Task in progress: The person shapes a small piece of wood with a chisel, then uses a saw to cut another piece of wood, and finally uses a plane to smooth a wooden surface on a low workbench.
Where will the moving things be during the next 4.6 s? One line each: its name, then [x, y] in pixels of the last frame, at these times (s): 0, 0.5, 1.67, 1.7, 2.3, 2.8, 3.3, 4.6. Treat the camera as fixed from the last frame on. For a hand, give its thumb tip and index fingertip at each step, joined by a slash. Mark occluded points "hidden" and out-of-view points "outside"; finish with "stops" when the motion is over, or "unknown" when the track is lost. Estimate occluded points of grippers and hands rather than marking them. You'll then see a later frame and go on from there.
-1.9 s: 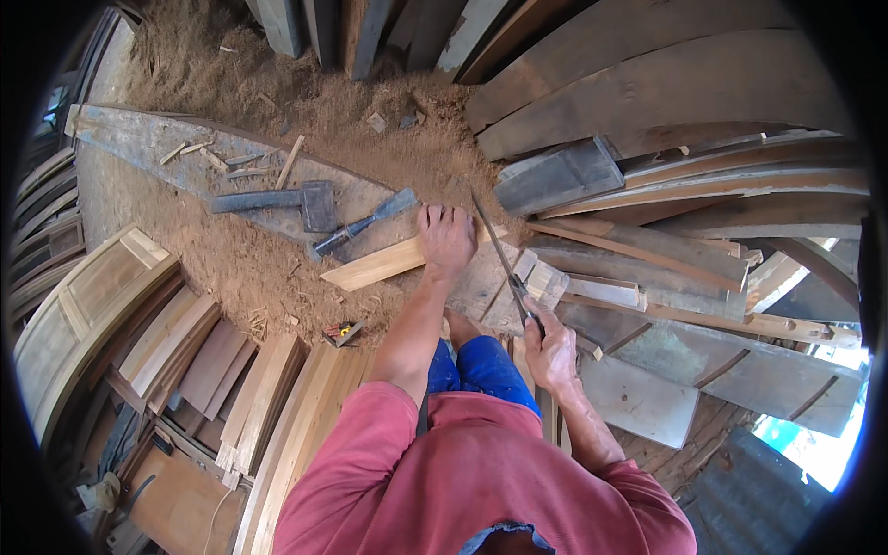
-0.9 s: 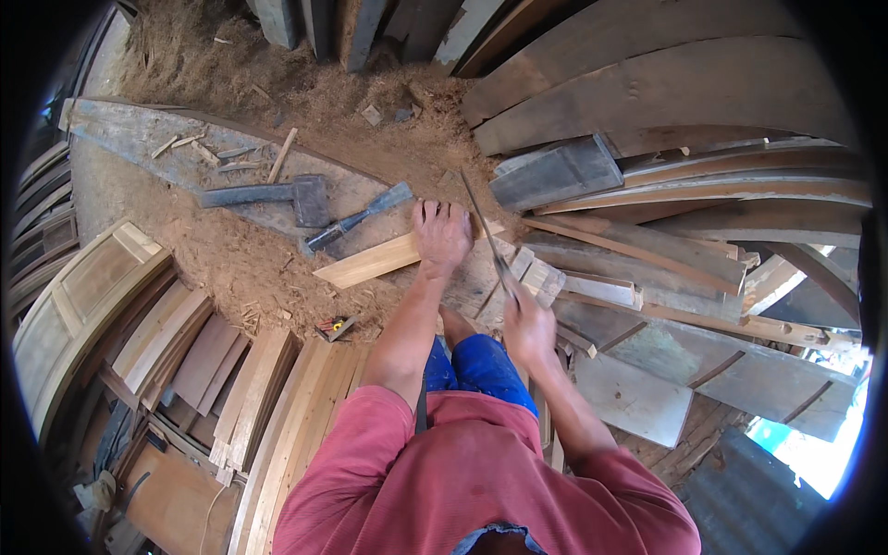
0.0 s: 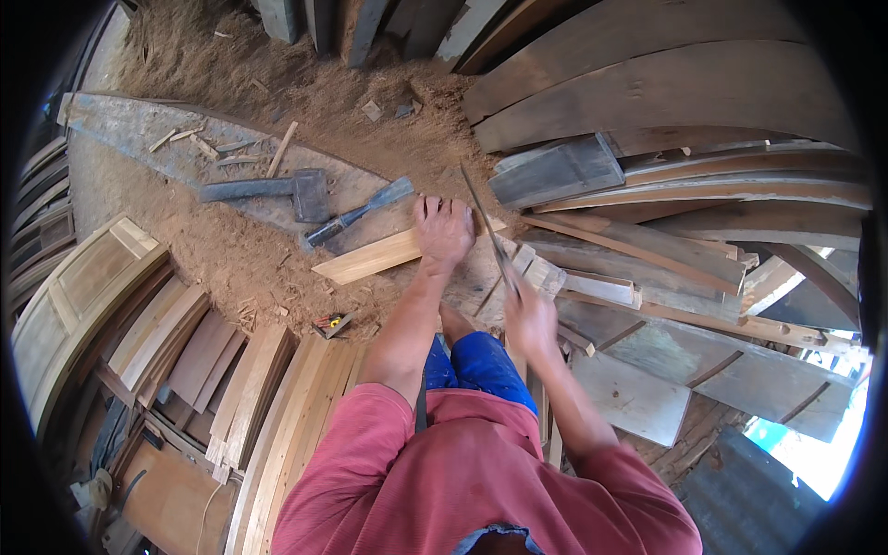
hand saw with black handle: [493, 239] [480, 201] [511, 286] [510, 287] [488, 216] [485, 217] [493, 227] [551, 287]
left hand: [468, 212]/[460, 210] [471, 212]/[463, 209] [467, 211]/[456, 209] [468, 211]/[457, 208] [474, 214]/[462, 211] [471, 212]/[459, 211] [467, 209]/[457, 205] [455, 249]/[442, 212]
right hand: [515, 291]/[513, 269] [505, 263]/[503, 246] [533, 339]/[530, 322] [529, 328]/[527, 309] [510, 267]/[509, 248] [509, 269]/[508, 249] [511, 276]/[514, 257] [536, 352]/[529, 343]

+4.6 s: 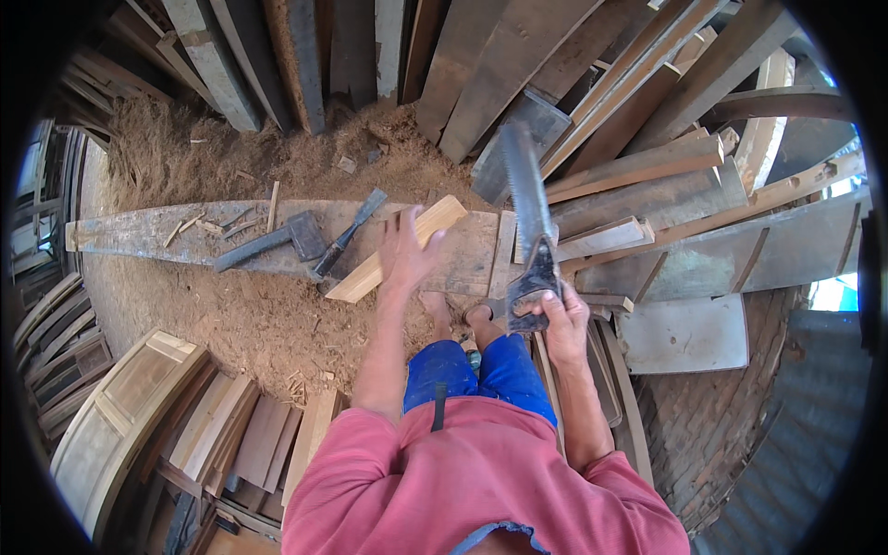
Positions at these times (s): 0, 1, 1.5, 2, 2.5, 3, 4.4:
hand saw with black handle: [531, 226] [480, 239] [473, 235] [450, 198] [450, 194] [448, 188] [450, 201]
light wooden plank with angled end: [395, 251] [436, 220] stops
left hand: [438, 233]/[415, 207] [438, 214]/[442, 205] [440, 211]/[442, 205] [434, 209]/[433, 200] [437, 210]/[432, 206] stops
right hand: [545, 293]/[537, 289] [510, 284]/[510, 263] [499, 282]/[499, 262] [475, 240]/[475, 224] [475, 236]/[477, 221] [475, 225]/[474, 210] [478, 241]/[477, 222]

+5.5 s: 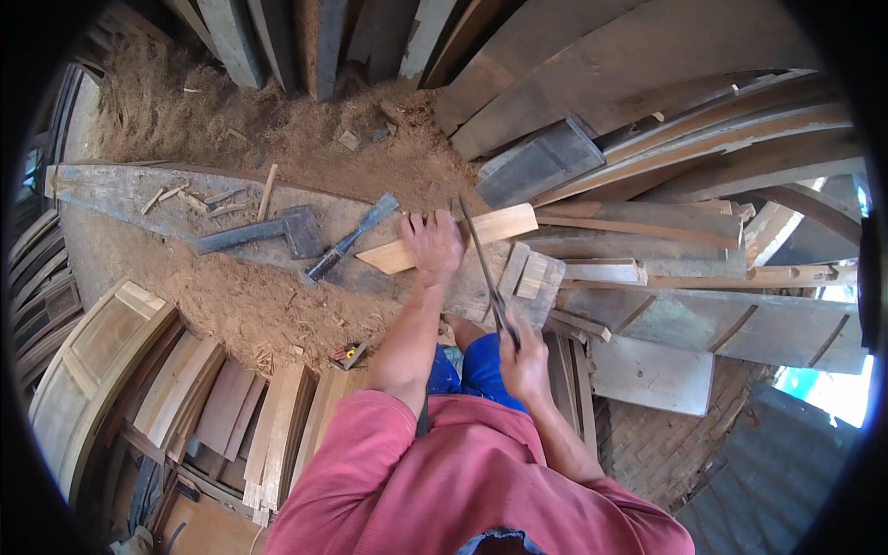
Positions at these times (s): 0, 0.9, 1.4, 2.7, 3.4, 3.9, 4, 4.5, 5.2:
hand saw with black handle: [488, 277] [486, 264] [491, 249] [493, 265] [477, 227] [487, 263] [498, 293] [492, 267] [479, 230]
light wooden plank with angled end: [448, 237] [449, 235] [447, 217] [450, 232] stops
right hand: [507, 327]/[510, 307] [506, 312]/[508, 290] [515, 306]/[519, 282] [509, 307]/[508, 290] [497, 283]/[497, 267] [505, 308]/[505, 290] [512, 332]/[512, 313] [510, 309]/[511, 292] [494, 267]/[494, 251]

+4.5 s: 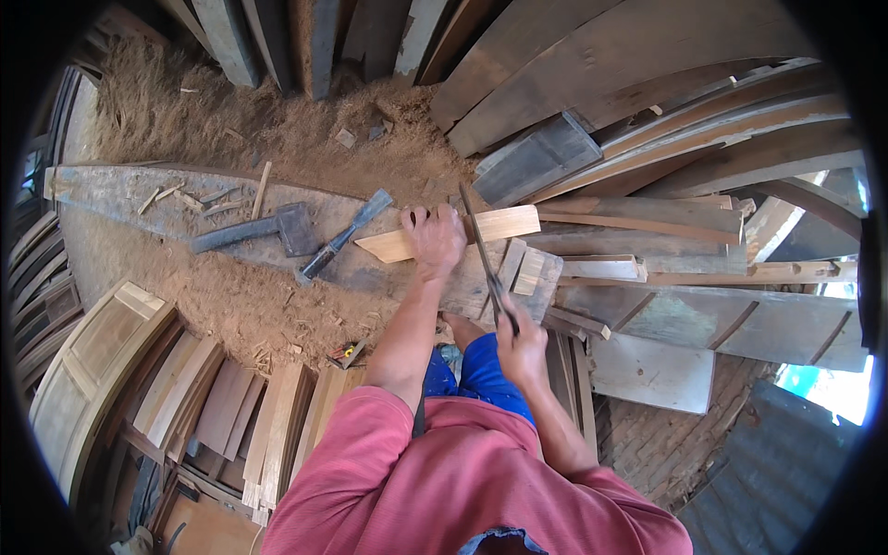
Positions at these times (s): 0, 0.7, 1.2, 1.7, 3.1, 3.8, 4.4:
hand saw with black handle: [487, 264] [472, 224] [497, 290] [497, 292] [494, 286] [493, 273] [514, 258]
left hand: [454, 215]/[447, 218] [452, 209]/[443, 210] [450, 210]/[442, 213] [451, 210]/[442, 213] [453, 206]/[446, 208] [447, 206]/[438, 212] [461, 215]/[432, 205]
right hand: [505, 306]/[506, 289] [489, 264]/[489, 248] [518, 343]/[519, 324] [512, 343]/[514, 323] [512, 331]/[516, 310] [515, 327]/[521, 305] [460, 325]/[480, 301]

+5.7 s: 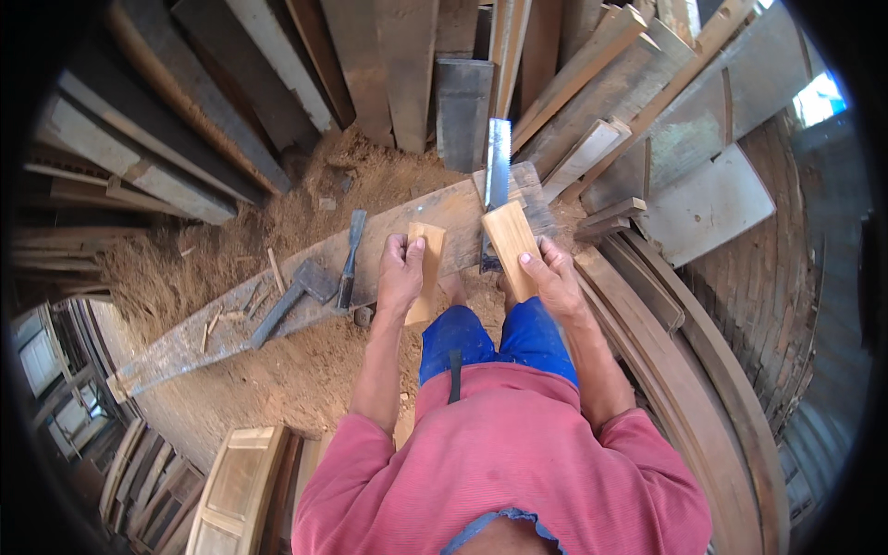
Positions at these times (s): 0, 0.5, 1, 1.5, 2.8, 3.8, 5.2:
light wooden plank with angled end: [422, 271] [521, 254] [567, 213] [585, 256] [576, 266] [576, 282] [460, 356]
short light wooden offcut: [515, 250] [536, 276] [629, 274] [649, 294] [650, 288] hidden hidden
left hand: [423, 241]/[419, 245] [518, 223]/[525, 216] [568, 190]/[559, 193] [601, 253]/[588, 230] [588, 267]/[582, 250] [590, 285]/[582, 263] [446, 337]/[449, 330]
right hand: [517, 262]/[514, 257] [561, 286]/[540, 275] [639, 303]/[636, 299] [655, 306]/[657, 305] [652, 305]/[654, 302] [585, 319]/[581, 319] [502, 321]/[495, 321]

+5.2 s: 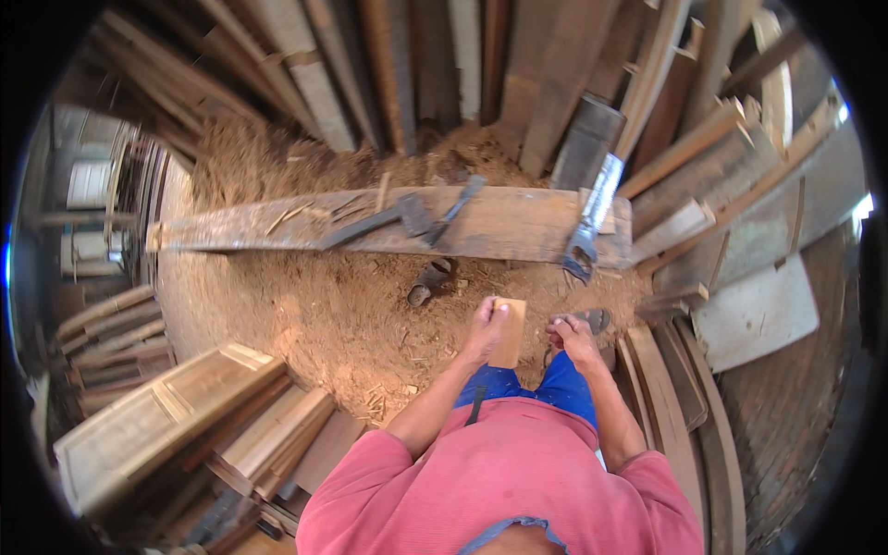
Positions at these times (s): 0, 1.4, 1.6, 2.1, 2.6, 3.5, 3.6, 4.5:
light wooden plank with angled end: [506, 333] [321, 309] [299, 306] [254, 275] [260, 259] [253, 273] [247, 271] [213, 290]
bunch of thin wood scraps: [318, 214] [318, 214] [318, 216] [303, 210] [285, 204] [285, 222] [284, 222] [124, 196]
left hand: [504, 308]/[507, 306] [314, 293]/[318, 292] [292, 290]/[297, 289] [252, 266]/[253, 267] [258, 252]/[260, 250] [249, 261]/[254, 263] [243, 262]/[248, 264] [206, 283]/[211, 284]
right hand: [556, 320]/[548, 321] [375, 210]/[384, 183] [357, 214]/[372, 186] [322, 233]/[331, 208] [305, 217]/[308, 198] [303, 226]/[304, 208] [306, 227]/[311, 211] [165, 217]/[168, 200]

